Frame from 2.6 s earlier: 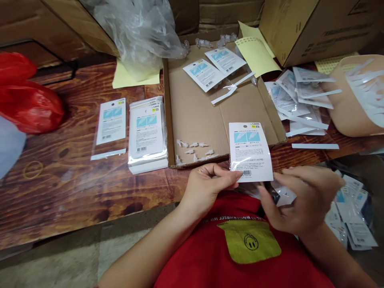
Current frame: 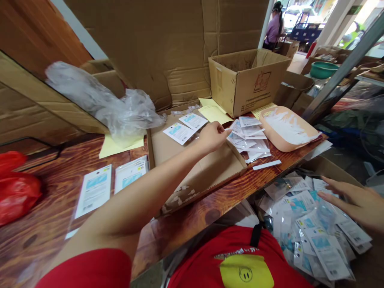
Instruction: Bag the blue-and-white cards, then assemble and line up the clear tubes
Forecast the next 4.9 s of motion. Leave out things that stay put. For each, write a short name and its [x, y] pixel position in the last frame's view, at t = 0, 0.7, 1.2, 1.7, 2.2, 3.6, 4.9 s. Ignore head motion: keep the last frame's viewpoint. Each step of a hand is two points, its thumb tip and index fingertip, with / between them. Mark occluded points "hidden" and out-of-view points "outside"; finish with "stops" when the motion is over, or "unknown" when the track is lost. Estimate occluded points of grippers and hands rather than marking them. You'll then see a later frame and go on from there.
blue-and-white card in clear bag: [236, 130] [214, 152] [205, 165] [205, 177] [206, 180] [210, 179] [211, 186]
white adhesive backing strip: hidden [216, 173] [212, 191] [220, 211] hidden hidden hidden
left hand: [232, 130]/[225, 135] [203, 159]/[207, 160] [206, 184]/[207, 185] [214, 202]/[208, 207] [218, 210]/[215, 212] [207, 207]/[200, 206] [203, 218]/[202, 204]
right hand: [318, 189]/[312, 179] [216, 163]/[209, 155] [211, 178]/[202, 175] [214, 190]/[201, 185] [218, 214]/[222, 215] [286, 105]/[289, 111] [230, 201]/[225, 204]

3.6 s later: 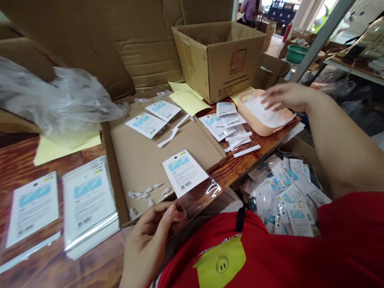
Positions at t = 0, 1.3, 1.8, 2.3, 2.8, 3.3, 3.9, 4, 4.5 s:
blue-and-white card in clear bag: [185, 173] [178, 183] [178, 176] [179, 175] [183, 175] [182, 181] [183, 178] stops
left hand: [180, 204]/[174, 204] [177, 216]/[173, 202] [172, 206]/[175, 195] [173, 202]/[176, 198] [173, 202]/[178, 202] [177, 206]/[178, 209] [178, 200]/[171, 216] [178, 201]/[169, 219] [181, 201]/[168, 218]
right hand: [262, 85]/[265, 93] [207, 193]/[200, 198] [204, 184]/[195, 176] [203, 183]/[198, 185] [208, 185]/[209, 186] [208, 186]/[212, 188] [208, 179]/[212, 182] [207, 179]/[212, 182] [208, 181]/[212, 185]

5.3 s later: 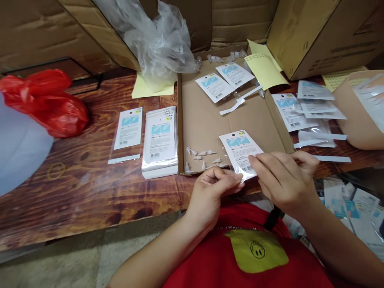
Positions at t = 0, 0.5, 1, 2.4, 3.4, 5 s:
blue-and-white card in clear bag: [243, 154] [258, 151] [257, 166] [260, 167] [354, 259] hidden
blue-and-white card in clear bag: [315, 90] [315, 90] [315, 90] [315, 90] [315, 90] [243, 139]
left hand: [244, 176]/[223, 186] [258, 185]/[251, 162] [261, 203]/[254, 193] [282, 222]/[269, 193] [307, 99]/[296, 100] [236, 174]/[239, 189]
right hand: [258, 168]/[250, 160] [282, 182]/[282, 170] [297, 230]/[281, 188] outside/[340, 238] [372, 222]/[369, 216] [246, 182]/[246, 182]

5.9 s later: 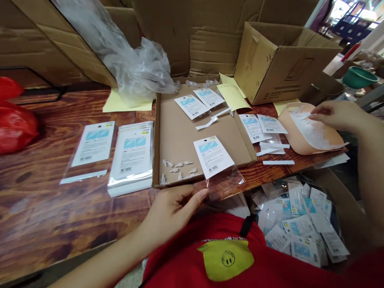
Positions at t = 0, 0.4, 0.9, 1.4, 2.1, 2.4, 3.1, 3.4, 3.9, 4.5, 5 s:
blue-and-white card in clear bag: [213, 156] [214, 155] [212, 165] [218, 175] [220, 172] [219, 170] [226, 174] [210, 204] [253, 183] [337, 261] hidden
blue-and-white card in clear bag: [272, 124] [272, 124] [272, 124] [272, 124] [272, 124] [272, 124] [272, 124] [272, 124] [272, 124] [272, 124] [272, 111]
left hand: [207, 192]/[204, 206] [203, 183]/[213, 175] [196, 194]/[206, 189] [205, 204]/[202, 206] [207, 193]/[199, 201] [209, 191]/[196, 200] [222, 183]/[212, 181] [226, 203]/[222, 193] [252, 199]/[241, 191] [257, 146]/[250, 147] [239, 137]/[239, 129]
right hand: [306, 110]/[315, 115] [268, 147]/[265, 148] [233, 185]/[223, 186] [234, 198]/[237, 200] [232, 188]/[238, 192] [235, 187]/[245, 185] [229, 185]/[223, 176] [243, 226]/[217, 235] [251, 182]/[250, 187] [307, 176]/[304, 169] [286, 117]/[285, 126]

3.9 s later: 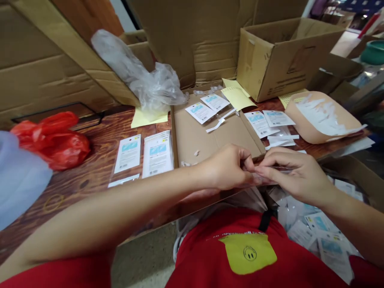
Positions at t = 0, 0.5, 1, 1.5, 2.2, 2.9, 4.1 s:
blue-and-white card in clear bag: [264, 174] [361, 243] hidden hidden hidden hidden hidden
blue-and-white card in clear bag: [278, 118] [278, 118] [275, 104] [226, 150] [225, 152] [223, 154] [225, 171]
white adhesive backing strip: hidden hidden hidden [235, 178] [282, 140] [322, 108] hidden
left hand: [262, 185]/[252, 179] [265, 139]/[258, 141] [245, 132]/[244, 124] [214, 176]/[216, 176] [230, 178]/[225, 189] [221, 179]/[220, 195] [218, 201]/[220, 194]
right hand: [259, 168]/[259, 174] [320, 162]/[316, 156] [288, 107]/[290, 116] [238, 158]/[237, 159] [235, 183]/[235, 185] [310, 100]/[321, 97] [250, 190]/[245, 190]

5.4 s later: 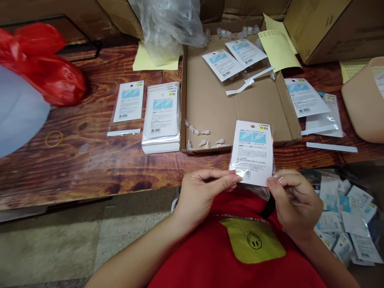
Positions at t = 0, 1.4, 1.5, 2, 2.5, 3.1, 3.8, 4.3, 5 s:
blue-and-white card in clear bag: [253, 153] [252, 156] [249, 157] [256, 171] [259, 241] outside [289, 230] [378, 254] hidden
left hand: [240, 177]/[234, 175] [245, 187]/[215, 183] [245, 186]/[214, 182] [261, 230]/[227, 206] [245, 244]/[250, 243] outside [284, 225]/[287, 230] [258, 179]/[257, 170] [246, 182]/[239, 180]
right hand: [268, 182]/[274, 189] [276, 180]/[281, 185] [279, 184]/[291, 179] [269, 194]/[256, 186] [275, 272]/[263, 287] outside [301, 230]/[295, 224] outside [313, 114]/[306, 115]

